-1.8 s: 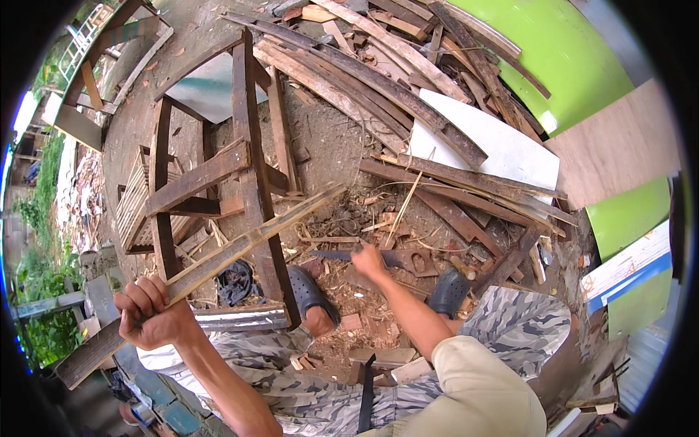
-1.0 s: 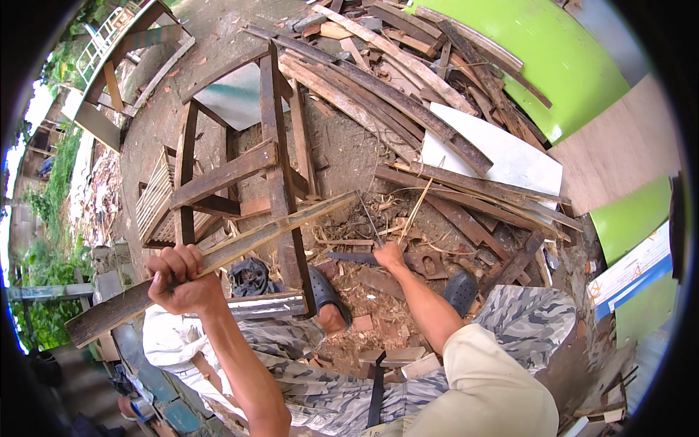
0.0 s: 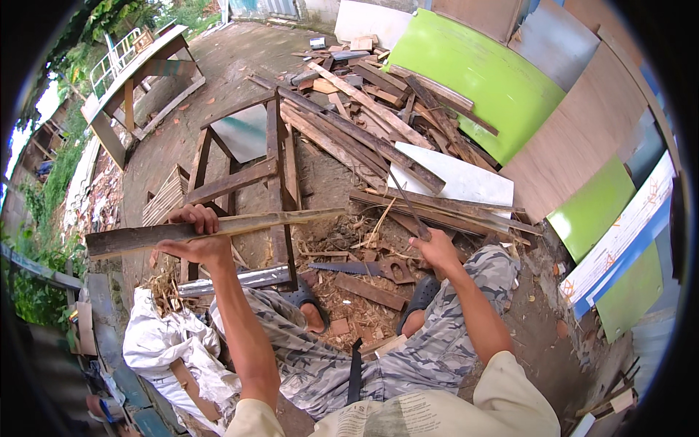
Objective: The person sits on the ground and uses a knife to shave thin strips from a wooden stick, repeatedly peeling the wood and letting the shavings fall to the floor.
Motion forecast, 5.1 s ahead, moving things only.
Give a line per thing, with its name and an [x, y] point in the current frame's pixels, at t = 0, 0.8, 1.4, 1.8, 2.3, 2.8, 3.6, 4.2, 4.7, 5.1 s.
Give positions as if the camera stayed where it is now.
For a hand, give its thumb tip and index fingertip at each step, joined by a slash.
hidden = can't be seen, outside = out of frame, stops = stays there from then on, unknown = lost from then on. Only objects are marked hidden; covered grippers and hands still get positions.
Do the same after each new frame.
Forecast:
long wooden stick: [218, 227] [262, 244] [275, 239] [274, 230] [266, 228] [262, 228] [263, 225] [264, 217] [247, 222] [247, 231]
machete knife: [407, 204] [312, 242] [319, 241] [330, 230] [323, 238] [306, 250] [332, 235] [345, 243] [367, 240] [419, 171]
left hand: [156, 250]/[190, 218] [230, 277]/[259, 239] [219, 286]/[253, 249] [206, 276]/[238, 245] [186, 264]/[219, 240] [176, 258]/[207, 238] [170, 249]/[202, 231] [175, 233]/[207, 219] [152, 246]/[192, 222] [109, 311]/[131, 277]
right hand: [411, 241]/[422, 243] [328, 280]/[335, 280] [341, 270]/[347, 269] [338, 265]/[343, 263] [336, 268]/[341, 268] [333, 276]/[338, 275] [340, 266]/[343, 266] [349, 266]/[354, 269] [370, 266]/[374, 271] [420, 208]/[426, 216]

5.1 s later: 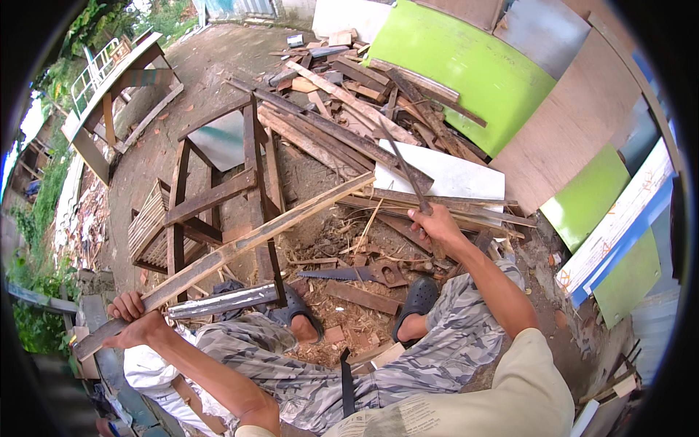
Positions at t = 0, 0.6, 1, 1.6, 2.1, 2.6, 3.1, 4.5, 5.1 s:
long wooden stick: [229, 251] [342, 228] [369, 242] [407, 220] [438, 198] [236, 136] [241, 234] [246, 279] [244, 272]
machete knife: [407, 173] [513, 158] [509, 163] [496, 150] [503, 149] [492, 154] [467, 155] [301, 260] [284, 252]
left hand: [103, 347]/[119, 312] [162, 306]/[176, 285] [217, 323]/[236, 311] [339, 282]/[333, 304] [415, 224]/[400, 229] [232, 113]/[253, 140] [204, 211]/[212, 208] [220, 314]/[234, 310] [206, 311]/[218, 310]
right hand: [410, 213]/[416, 220] [476, 172]/[481, 164] [488, 166]/[487, 165] [483, 153]/[478, 150] [485, 158]/[480, 151] [470, 165]/[469, 164] [449, 179]/[449, 177] [316, 297]/[325, 299] [312, 287]/[316, 284]

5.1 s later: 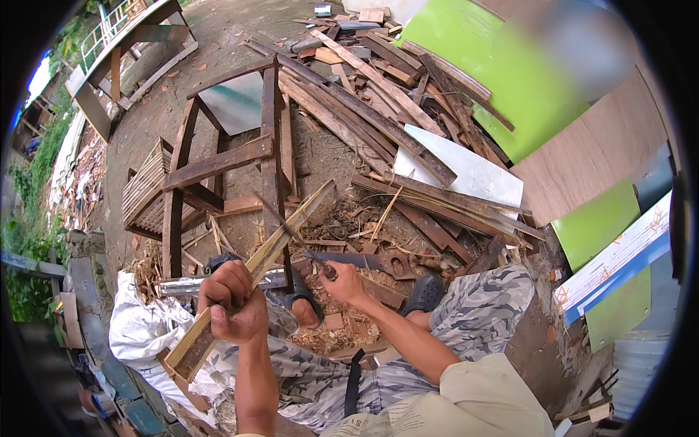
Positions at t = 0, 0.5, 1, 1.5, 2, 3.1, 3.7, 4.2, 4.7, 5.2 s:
long wooden stick: [260, 262] [236, 260] [237, 269] [241, 265] [242, 261] [234, 235] [235, 188] [224, 177] [224, 174] [205, 182]
machete knife: [293, 233] [297, 230] [272, 247] [308, 223] [270, 243] [297, 233] [331, 208] [294, 204] [345, 207] [337, 202]
left hand: [213, 311]/[224, 304] [163, 281]/[187, 284] [173, 290]/[194, 292] [175, 292]/[196, 294] [176, 292]/[195, 292] [150, 248]/[172, 260] [140, 177]/[158, 198] [132, 165]/[146, 184] [130, 163]/[142, 186] [123, 173]/[137, 190]
right hand: [321, 274]/[324, 270] [320, 277]/[325, 272] [314, 288]/[318, 279] [328, 272]/[335, 269] [311, 285]/[316, 277] [329, 262]/[337, 260] [341, 243]/[346, 245] [330, 242]/[336, 243] [347, 234]/[351, 237] [351, 233]/[356, 236]

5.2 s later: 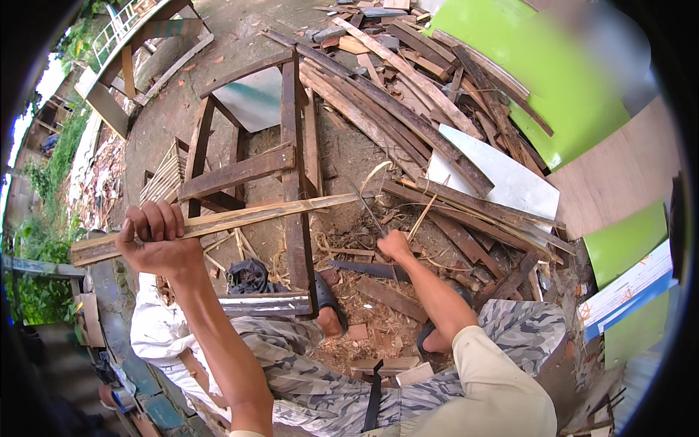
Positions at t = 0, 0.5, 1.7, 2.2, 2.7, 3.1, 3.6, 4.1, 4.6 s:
long wooden stick: [218, 222] [184, 331] [225, 343] [211, 342] [226, 329] [199, 305] [225, 307] [229, 299] [217, 288]
machete knife: [369, 211] [376, 298] [372, 320] [381, 322] [396, 287] [392, 295] [403, 294] [404, 303] [404, 303]
handsaw with wooden handle: [382, 271] [382, 271] [382, 271] [382, 271] [382, 271] [382, 271] [382, 271] [401, 273] [415, 284]
left hand: [123, 221]/[142, 238] [82, 371]/[93, 287] [242, 313]/[259, 330] [229, 309]/[246, 329] [249, 301]/[269, 312] [188, 276]/[219, 297] [246, 271]/[268, 298] [222, 272]/[244, 295] [211, 257]/[230, 283]
right hand: [384, 245]/[388, 248] [386, 311]/[391, 311] [386, 330]/[390, 328] [395, 328]/[402, 327] [397, 303]/[403, 300] [386, 298]/[387, 299] [398, 306]/[407, 291] [422, 286]/[427, 279] [436, 295]/[441, 290]

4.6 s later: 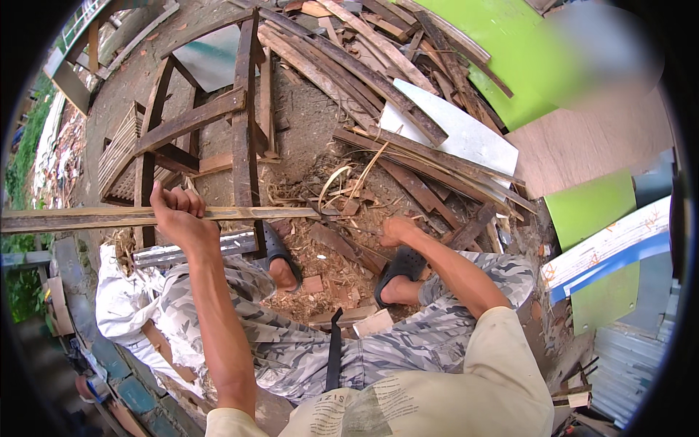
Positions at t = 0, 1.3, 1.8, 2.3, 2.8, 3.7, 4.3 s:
long wooden stick: [158, 216] [169, 219] [163, 222] [146, 226] [142, 246] [155, 221] [167, 196]
machete knife: [355, 245] [355, 245] [343, 231] [336, 218] [329, 220] [290, 217] [341, 225]
handsaw with wooden handle: [366, 228] [448, 227] stops
short flat brown wood block: [346, 247] [346, 247] [346, 247] [338, 217] [333, 218] [343, 223] [343, 223]
left hand: [154, 183]/[171, 210] [160, 187]/[176, 213] [163, 190]/[179, 218] [150, 188]/[170, 215] [145, 202]/[170, 231] [179, 188]/[195, 215] [189, 166]/[197, 190]
right hand: [388, 240]/[393, 236] [395, 278]/[406, 277] [372, 271]/[379, 247] [354, 254]/[361, 247] [343, 250]/[351, 241] [323, 259]/[333, 255] [347, 256]/[350, 254]

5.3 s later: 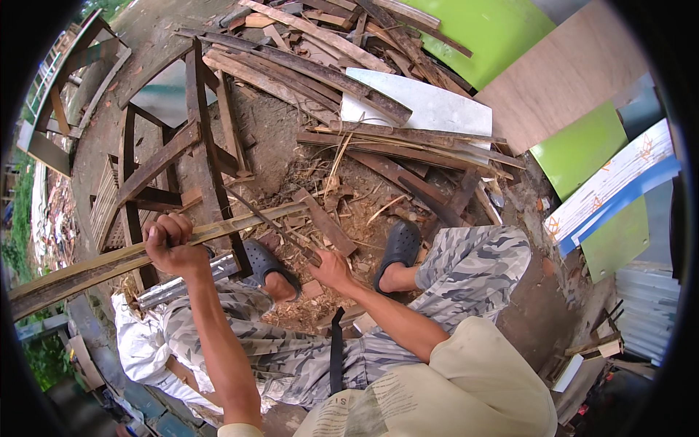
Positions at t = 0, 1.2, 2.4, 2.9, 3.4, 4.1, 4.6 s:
long wooden stick: [158, 249] [160, 254] [154, 241] [159, 240] [153, 244] [155, 229] [146, 238]
machete knife: [273, 226] [247, 235] [257, 224] [301, 230] [292, 223] [317, 223] [295, 232]
left hand: [152, 226]/[164, 242] [147, 235]/[160, 249] [159, 214]/[170, 230] [157, 218]/[167, 233] [150, 225]/[161, 239] [154, 205]/[163, 222] [150, 214]/[159, 232]
right hand: [310, 264]/[317, 259] [296, 270]/[304, 267] [299, 267]/[303, 258] [319, 264]/[326, 265] [318, 268]/[325, 267] [329, 256]/[337, 259] [319, 264]/[324, 263]

